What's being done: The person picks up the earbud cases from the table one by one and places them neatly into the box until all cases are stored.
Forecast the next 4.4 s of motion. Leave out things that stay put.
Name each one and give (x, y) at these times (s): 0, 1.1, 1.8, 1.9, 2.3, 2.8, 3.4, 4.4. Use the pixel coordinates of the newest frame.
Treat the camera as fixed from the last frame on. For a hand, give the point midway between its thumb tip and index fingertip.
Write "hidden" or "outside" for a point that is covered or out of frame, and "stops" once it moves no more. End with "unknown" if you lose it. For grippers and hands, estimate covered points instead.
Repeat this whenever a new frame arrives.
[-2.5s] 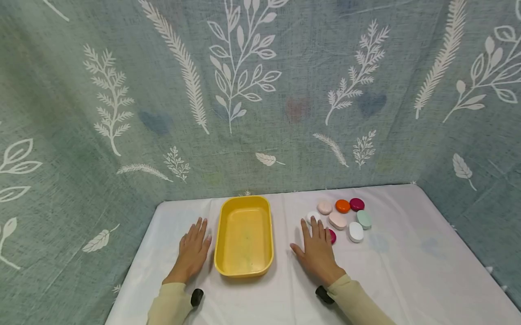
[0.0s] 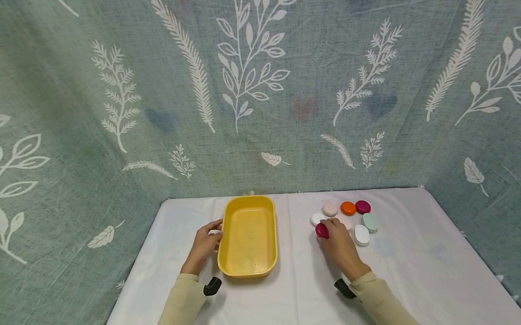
magenta round earbud case: (322, 231) (292, 217) (274, 213) (271, 213) (262, 211) (252, 210) (246, 209) (242, 214)
right hand: (315, 232) (284, 218) (265, 215) (263, 215) (253, 213) (243, 210) (237, 211) (234, 215)

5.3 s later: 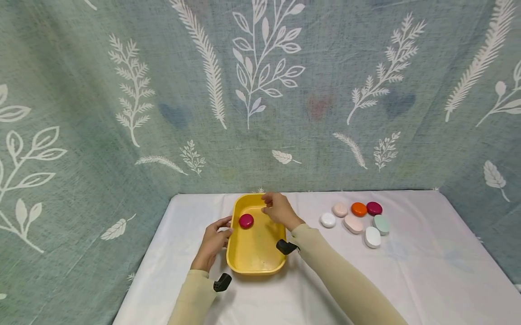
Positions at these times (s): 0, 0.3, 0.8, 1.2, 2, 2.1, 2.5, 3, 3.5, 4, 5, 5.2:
white round earbud case: (327, 219) (327, 219) (327, 219) (327, 219) (327, 219) (327, 219) (326, 221) (324, 223) (317, 221) (305, 213) (276, 208) (273, 208)
right hand: (256, 205) (273, 202) (301, 207) (319, 213) (328, 221) (326, 221) (322, 223) (319, 224) (312, 222) (298, 215) (268, 210) (264, 211)

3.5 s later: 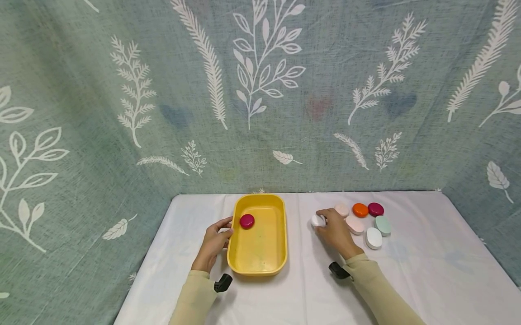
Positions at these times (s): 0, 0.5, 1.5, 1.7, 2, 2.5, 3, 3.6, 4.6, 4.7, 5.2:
white round earbud case: (318, 221) (306, 213) (277, 209) (273, 209) (267, 209) (262, 210) (260, 211) stops
right hand: (313, 222) (299, 215) (268, 211) (265, 211) (259, 211) (254, 211) (252, 211) (252, 213) (291, 207) (296, 209) (326, 216)

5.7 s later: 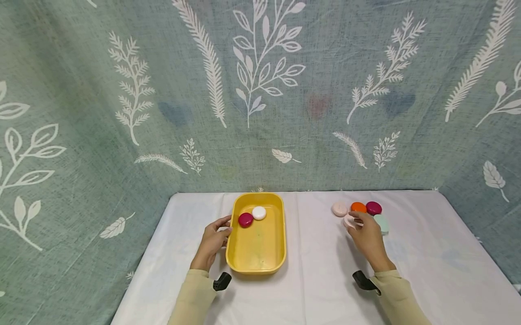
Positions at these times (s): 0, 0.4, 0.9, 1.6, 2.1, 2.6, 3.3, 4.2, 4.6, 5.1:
pale pink oblong earbud case: (351, 222) (353, 223) (351, 224) (345, 229) (343, 229) (341, 231) (334, 232) (298, 221) (282, 219) (266, 216)
right hand: (344, 221) (350, 224) (348, 226) (340, 229) (337, 231) (335, 233) (327, 233) (291, 223) (274, 222) (257, 219)

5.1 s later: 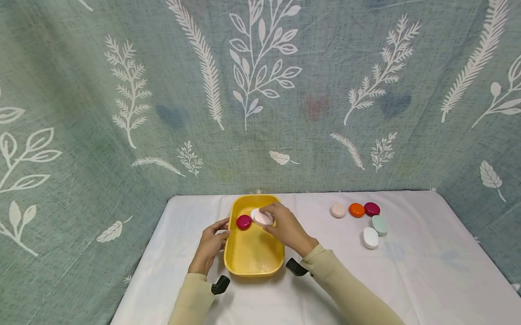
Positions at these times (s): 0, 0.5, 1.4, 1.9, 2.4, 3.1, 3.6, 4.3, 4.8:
pale pink oblong earbud case: (264, 218) (251, 221) (245, 228) (243, 232) stops
right hand: (255, 221) (242, 225) (237, 233) (236, 235) (244, 228) (293, 214) (325, 212) (336, 211) (332, 214)

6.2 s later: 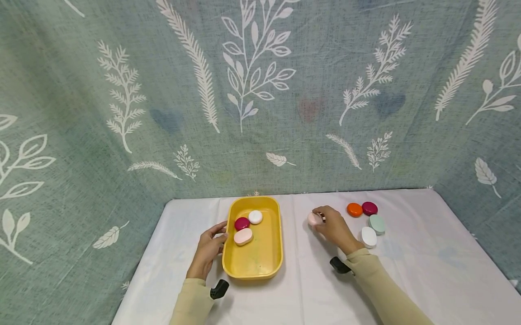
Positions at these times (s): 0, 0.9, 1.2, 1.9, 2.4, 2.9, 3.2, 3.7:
pale pink round earbud case: (315, 219) (293, 217) (284, 217) (267, 220) (262, 222) (258, 226) stops
right hand: (309, 220) (286, 220) (277, 220) (259, 223) (255, 226) (250, 229) stops

